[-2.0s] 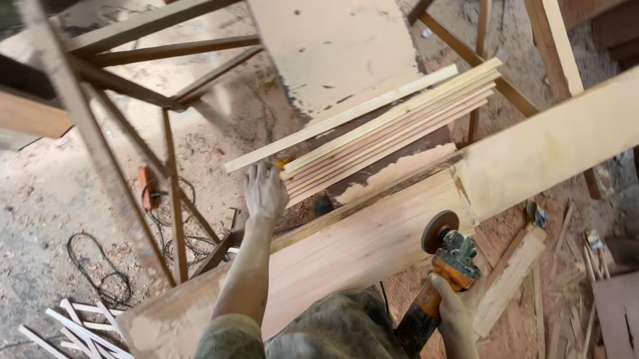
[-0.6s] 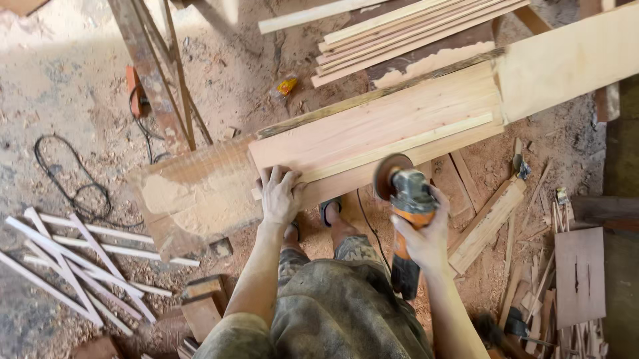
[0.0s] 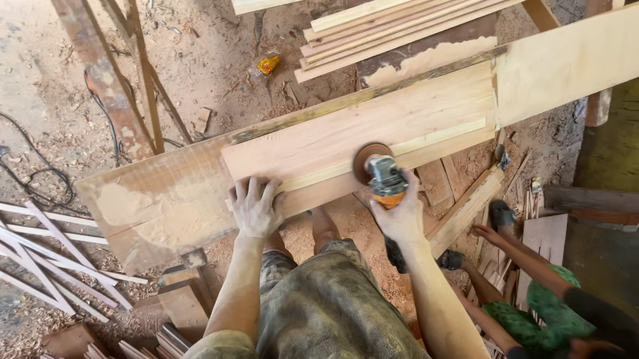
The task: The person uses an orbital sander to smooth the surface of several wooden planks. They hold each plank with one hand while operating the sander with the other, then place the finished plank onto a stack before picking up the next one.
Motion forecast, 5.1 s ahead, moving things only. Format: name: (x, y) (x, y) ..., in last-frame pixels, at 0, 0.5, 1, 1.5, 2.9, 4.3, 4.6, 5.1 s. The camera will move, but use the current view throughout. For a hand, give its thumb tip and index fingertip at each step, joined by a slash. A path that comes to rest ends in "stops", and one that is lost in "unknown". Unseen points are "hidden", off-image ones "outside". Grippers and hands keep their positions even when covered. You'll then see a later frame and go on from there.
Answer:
orange and black disc sander: (387, 189) (483, 158) (395, 168) (395, 165) (507, 160) (490, 136) (490, 134) (368, 187)
thin pale wooden strip: (361, 160) (366, 158) (374, 139) (365, 140) (369, 141) (352, 153) stops
left hand: (291, 182)/(284, 169) (292, 177)/(288, 167) (293, 172)/(287, 162) (290, 172)/(282, 161) (290, 173)/(283, 165) (315, 163)/(304, 150) stops
right hand: (369, 193)/(403, 157) (465, 142)/(517, 123) (379, 170)/(414, 137) (379, 175)/(408, 134) (487, 155)/(536, 139) (470, 133)/(519, 107) (467, 126)/(517, 104) (360, 198)/(386, 163)

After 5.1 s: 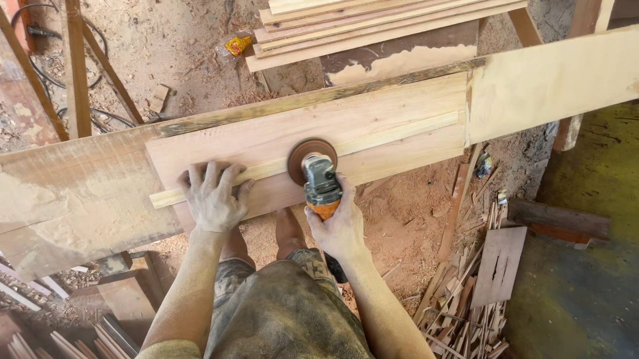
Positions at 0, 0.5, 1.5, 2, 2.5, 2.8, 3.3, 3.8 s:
orange and black disc sander: (323, 197) (468, 153) (430, 256) (441, 250) (366, 231) (330, 213) (436, 184) (346, 205)
thin pale wooden strip: (305, 160) (306, 157) (270, 169) (311, 185) (304, 187) (303, 185) stops
left hand: (258, 172)/(246, 157) (263, 164)/(250, 150) (301, 152)/(300, 153) (335, 174)/(323, 171) (289, 185)/(288, 169) (287, 187)/(287, 172) stops
right hand: (312, 209)/(343, 173) (445, 147)/(498, 124) (422, 250)/(442, 246) (425, 249)/(451, 244) (349, 235)/(392, 210) (319, 222)/(358, 185) (416, 172)/(467, 152) (333, 207)/(371, 174)

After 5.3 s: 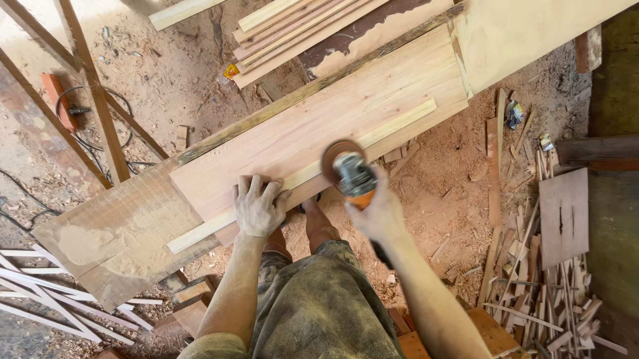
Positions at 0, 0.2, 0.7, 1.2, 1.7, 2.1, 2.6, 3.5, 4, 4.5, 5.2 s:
orange and black disc sander: (357, 189) (418, 154) (396, 161) (426, 148) (464, 199) (445, 171) (439, 168) (454, 152) (425, 203) (412, 257) (375, 212)
thin pale wooden strip: (305, 175) (303, 179) (300, 179) (296, 179) (280, 189) (77, 306) stops
thin pale wooden strip: (188, 9) (188, 9) (188, 9) (188, 9) (188, 9) (188, 9) (188, 9) outside (332, 77) (293, 201) (307, 184)
left hand: (294, 184)/(286, 175) (293, 182)/(286, 175) (292, 182)/(286, 175) (294, 180)/(287, 171) (256, 211)/(247, 204) outside (109, 256)/(89, 258) outside (245, 137)/(241, 109) (254, 210)/(243, 187) (278, 192)/(268, 177)
right hand: (350, 199)/(376, 158) (397, 160)/(438, 121) (377, 168)/(420, 132) (404, 148)/(446, 106) (440, 187)/(495, 169) (431, 157)/(493, 147) (418, 160)/(475, 141) (446, 151)/(466, 140) (414, 206)/(449, 185) (400, 262)/(433, 237) (354, 218)/(396, 183)

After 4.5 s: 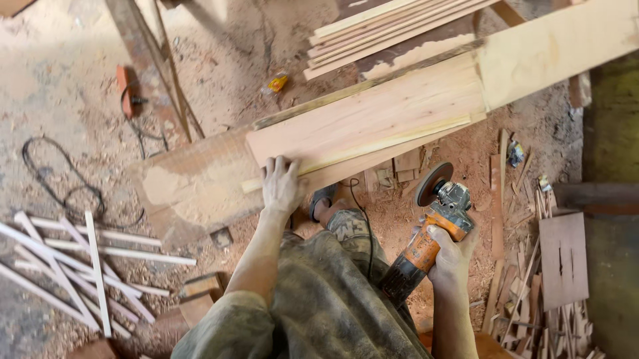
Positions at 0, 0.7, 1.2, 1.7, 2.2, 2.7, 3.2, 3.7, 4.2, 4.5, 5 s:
orange and black disc sander: (441, 225) (409, 188) (365, 188) (449, 157) (484, 129) (365, 171) (452, 126) (480, 104) (374, 155) (362, 167) (474, 108)
thin pale wooden strip: (359, 152) (376, 133) (382, 126) (388, 121) (392, 120) (385, 111) (365, 108) (375, 103) (349, 115) (339, 117) (358, 106)
left hand: (312, 173)/(306, 153) (335, 158)/(329, 144) (334, 158)/(331, 146) (334, 157)/(329, 149) (334, 157)/(330, 148) (331, 154)/(327, 145) (330, 150)/(326, 141) (333, 147)/(328, 139) (320, 150)/(315, 141) (313, 153)/(310, 142) (319, 149)/(315, 140)
right hand: (432, 227)/(459, 210) (392, 192)/(429, 166) (357, 195)/(381, 160) (432, 156)/(464, 132) (466, 113)/(509, 100) (355, 179)/(380, 147) (432, 125)/(469, 101) (458, 96)/(500, 77) (359, 162)/(385, 123) (351, 175)/(370, 132) (452, 106)/(491, 77)

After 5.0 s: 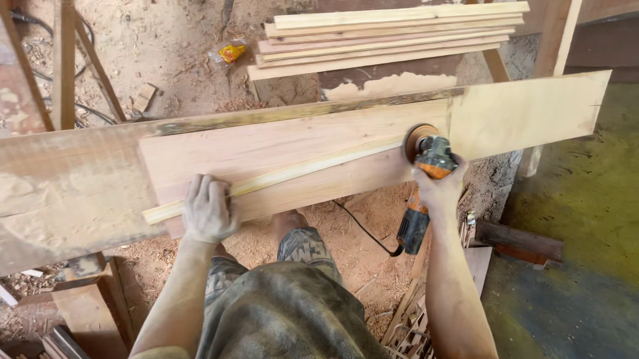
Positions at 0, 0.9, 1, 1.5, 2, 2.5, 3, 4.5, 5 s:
orange and black disc sander: (432, 170) (357, 219) (334, 217) (376, 193) (454, 169) (318, 201) (409, 177) (382, 265) (376, 253)
thin pale wooden strip: (288, 175) (310, 177) (305, 180) (299, 175) (306, 169) (306, 172) (299, 170) (286, 186) (281, 188)
left hand: (241, 183)/(236, 172) (262, 188)/(256, 171) (262, 187)/(257, 171) (262, 178)/(257, 166) (269, 172)/(261, 164) (263, 178)/(257, 168) (261, 177)/(258, 163) (289, 175)/(288, 173) (291, 193)/(286, 177)
right hand: (411, 161)/(459, 140) (338, 222)/(381, 197) (314, 219)/(355, 188) (354, 190)/(398, 163) (435, 152)/(482, 145) (301, 210)/(340, 173) (387, 174)/(430, 151) (367, 263)/(408, 251) (356, 252)/(400, 235)

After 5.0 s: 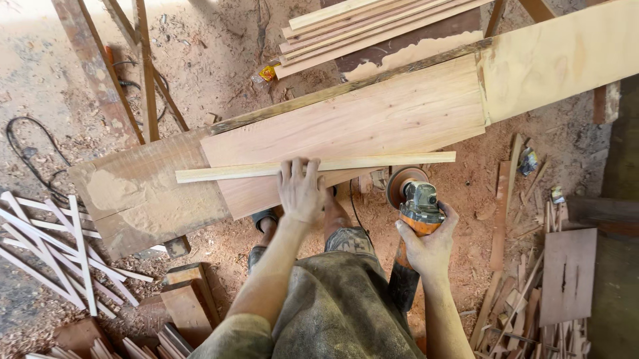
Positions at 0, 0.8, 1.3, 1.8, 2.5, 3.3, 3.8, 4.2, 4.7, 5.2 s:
orange and black disc sander: (419, 217) (396, 200) (364, 168) (463, 139) (414, 159) (448, 190) (360, 161) (455, 125) (359, 152) (467, 109)
thin pale wooden strip: (316, 166) (310, 155) (314, 150) (308, 151) (313, 151) (311, 141) (307, 140) stops
left hand: (325, 169)/(319, 155) (319, 150)/(320, 132) (321, 146)/(317, 134) (323, 143)/(320, 131) (322, 145)/(319, 135) (314, 132)/(308, 125) (312, 131)/(308, 120) stops
right hand: (398, 218)/(443, 198) (372, 198)/(419, 169) (345, 166)/(382, 128) (439, 122)/(494, 101) (390, 159)/(432, 127) (430, 180)/(481, 166) (343, 163)/(377, 119) (428, 115)/(481, 86) (341, 152)/(379, 109) (436, 92)/(508, 63)

